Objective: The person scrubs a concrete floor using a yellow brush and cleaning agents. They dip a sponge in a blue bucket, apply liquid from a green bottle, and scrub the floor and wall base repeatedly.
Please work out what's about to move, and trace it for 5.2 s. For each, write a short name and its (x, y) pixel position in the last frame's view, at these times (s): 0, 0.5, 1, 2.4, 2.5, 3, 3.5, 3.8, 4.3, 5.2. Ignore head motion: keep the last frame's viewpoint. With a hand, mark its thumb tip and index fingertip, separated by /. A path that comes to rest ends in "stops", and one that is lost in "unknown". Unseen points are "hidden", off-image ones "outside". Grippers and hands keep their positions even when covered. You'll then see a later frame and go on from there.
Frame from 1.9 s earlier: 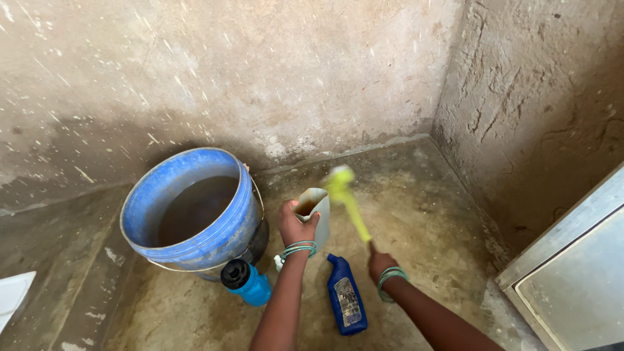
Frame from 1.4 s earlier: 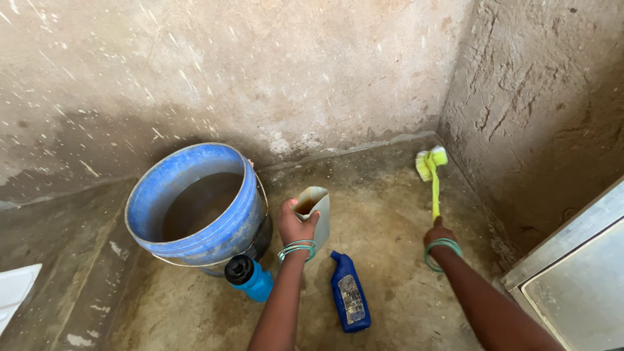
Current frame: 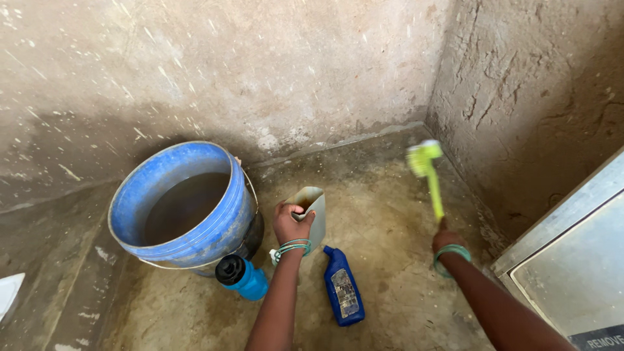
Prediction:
yellow long-handled scrub brush: (437, 203) (344, 222) (384, 189) (402, 196) (422, 196) (343, 212) (387, 189) (305, 210) (413, 183) (431, 221)
translucent cut plastic jug scoop: (311, 213) (316, 212) (306, 208) (207, 120) (175, 145) (187, 202) (200, 194) stops
left hand: (313, 213)/(299, 212) (316, 212)/(303, 211) (312, 216)/(294, 216) (204, 132)/(191, 120) (165, 155)/(153, 148) (186, 215)/(179, 209) (203, 198)/(161, 201) (199, 197)/(163, 200) (199, 199)/(172, 205) (200, 204)/(179, 209)
right hand: (434, 229)/(442, 210) (376, 252)/(367, 234) (381, 221)/(391, 200) (417, 233)/(419, 212) (424, 235)/(431, 213) (373, 245)/(367, 225) (376, 219)/(392, 199) (331, 236)/(324, 217) (402, 212)/(412, 195) (430, 262)/(441, 236)

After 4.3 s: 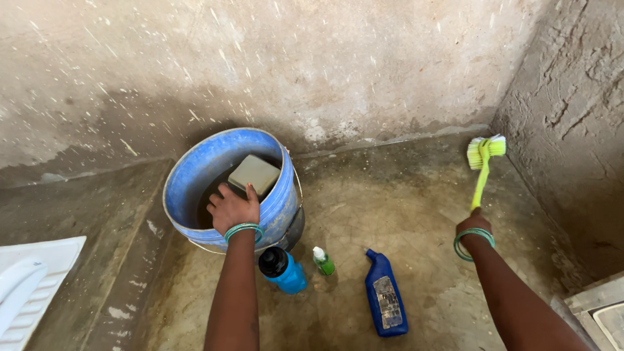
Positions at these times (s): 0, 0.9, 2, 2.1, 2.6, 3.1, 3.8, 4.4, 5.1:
yellow long-handled scrub brush: (479, 192) (498, 238) (446, 249) (463, 239) (466, 245) stops
small green spray bottle: (324, 261) (324, 261) (324, 261) (324, 261) (324, 261) (318, 258) (467, 142) (537, 120) (526, 125)
left hand: (251, 186)/(224, 190) (250, 191)/(230, 194) (249, 191)/(238, 196) (251, 189)/(241, 198) (257, 190)/(244, 197) (257, 192)/(246, 199) (266, 192)/(254, 189) (282, 208)/(270, 169) (280, 196)/(264, 170)
right hand: (461, 222)/(474, 204) (490, 283)/(507, 255) (483, 310)/(478, 279) (489, 295)/(488, 266) (370, 285)/(374, 273) (320, 273)/(319, 242) (452, 138)/(471, 97) (513, 122)/(523, 76) (497, 129)/(504, 95)

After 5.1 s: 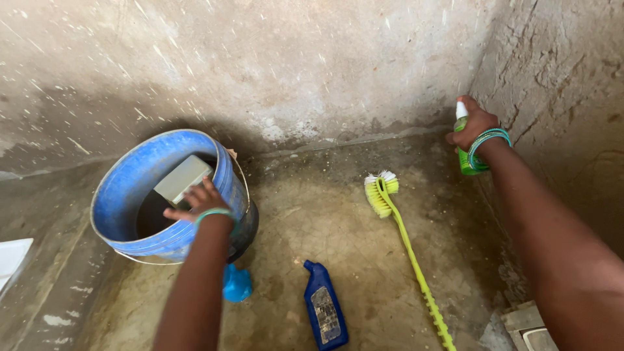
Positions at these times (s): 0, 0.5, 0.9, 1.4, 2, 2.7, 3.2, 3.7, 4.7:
small green spray bottle: (467, 141) (452, 144) (464, 139) (486, 141) (508, 146) (510, 118) (509, 126) (516, 114) (420, 130)
left hand: (223, 204)/(206, 177) (418, 182)/(420, 164) (399, 192)/(407, 165) (390, 195)/(398, 171) (459, 168)/(481, 124) outside unknown
right hand: (449, 139)/(460, 100) (438, 137)/(445, 105) (452, 129)/(464, 97) (470, 131)/(490, 99) (492, 137)/(510, 106) (500, 150)/(522, 118) (488, 140)/(511, 105) (490, 130)/(515, 96) (397, 128)/(407, 92)

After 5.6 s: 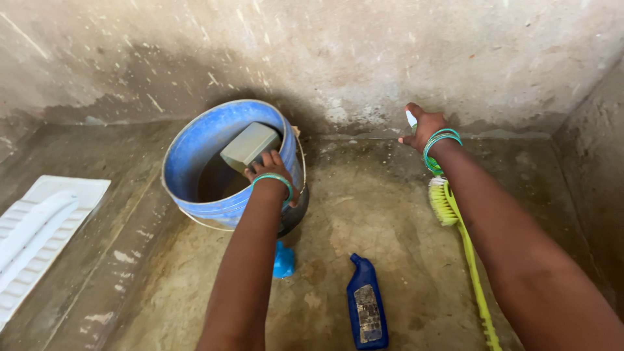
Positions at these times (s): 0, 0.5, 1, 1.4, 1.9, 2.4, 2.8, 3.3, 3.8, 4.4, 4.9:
yellow long-handled scrub brush: (470, 256) (470, 256) (470, 256) (470, 256) (470, 256) (470, 256) (482, 286) (484, 282) (481, 276) (469, 265) (469, 281)
translucent cut plastic jug scoop: (250, 146) (250, 146) (250, 146) (250, 146) (250, 146) (250, 146) (250, 146) (247, 155) (255, 163) (210, 155) (233, 123)
small green spray bottle: (422, 142) (398, 137) (384, 136) (350, 199) (341, 225) (346, 227) stops
left hand: (295, 205)/(270, 149) (296, 203)/(272, 148) (296, 202)/(271, 148) (297, 199)/(274, 146) (295, 201)/(275, 148) (305, 156)/(282, 143) (261, 151)/(238, 151) (241, 167)/(242, 167) (238, 187)/(237, 187) (206, 153)/(206, 152) (232, 107)/(234, 93)
right hand: (401, 142)/(409, 106) (375, 137)/(384, 102) (365, 125)/(387, 94) (336, 198)/(346, 183) (335, 238)/(341, 199) (438, 216)/(459, 196) (471, 256)/(482, 249) (477, 255)/(488, 251) (474, 255)/(484, 253) (464, 228)/(465, 228) (472, 255)/(466, 253)

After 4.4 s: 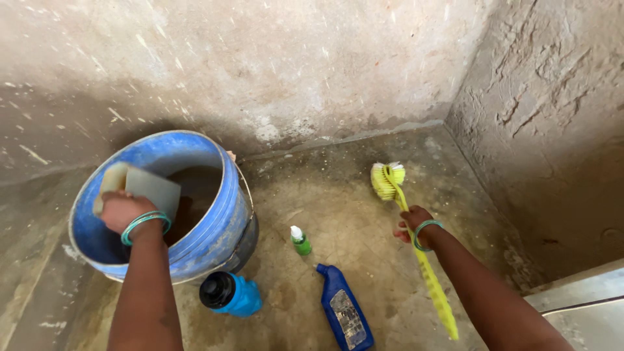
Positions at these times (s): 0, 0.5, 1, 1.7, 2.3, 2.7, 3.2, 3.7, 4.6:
yellow long-handled scrub brush: (416, 244) (419, 252) (433, 254) (431, 236) (441, 248) (448, 223) (399, 221) (406, 223) (362, 208)
translucent cut plastic jug scoop: (144, 193) (188, 142) (349, 186) (351, 148) (256, 128) (179, 162) (191, 198) (180, 205) (180, 205)
left hand: (128, 196)/(127, 196) (161, 136)/(162, 121) (316, 158)/(329, 145) (388, 138)/(386, 133) (226, 126)/(224, 113) (160, 161)/(157, 150) (180, 202)/(176, 192) (269, 201)/(221, 160) (257, 220)/(239, 173)
right hand: (402, 214)/(403, 214) (416, 235)/(410, 235) (424, 242)/(420, 244) (416, 232)/(415, 230) (430, 252)/(431, 239) (438, 229)/(441, 224) (399, 236)/(400, 216) (409, 229)/(405, 229) (369, 218)/(369, 211)

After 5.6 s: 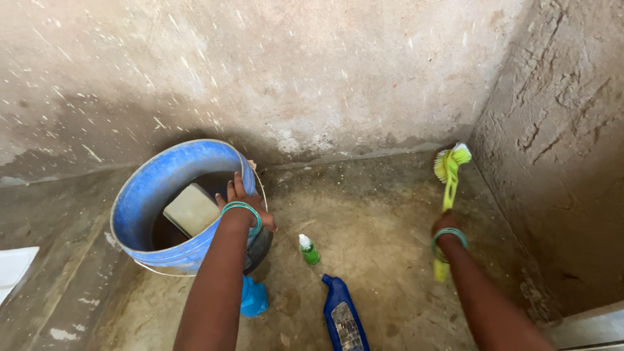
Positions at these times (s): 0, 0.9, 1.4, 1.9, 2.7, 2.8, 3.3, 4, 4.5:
yellow long-handled scrub brush: (448, 207) (388, 214) (463, 211) (411, 225) (430, 212) (452, 212) (382, 224) (391, 240) (448, 250)
small green spray bottle: (309, 250) (309, 250) (309, 250) (309, 250) (309, 250) (309, 250) (309, 250) (322, 232) (349, 233)
left hand: (274, 231)/(259, 199) (274, 231)/(258, 202) (275, 231)/(261, 201) (275, 228)/(264, 198) (274, 230)/(260, 199) (274, 230)/(259, 201) (300, 221)/(280, 205) (325, 247)/(332, 232) (354, 240)/(340, 217)
right hand: (445, 208)/(450, 207) (387, 224)/(392, 211) (427, 208)/(430, 208) (414, 227)/(416, 220) (431, 228)/(433, 211) (448, 226)/(454, 211) (399, 240)/(400, 227) (399, 270)/(400, 249) (450, 276)/(456, 258)

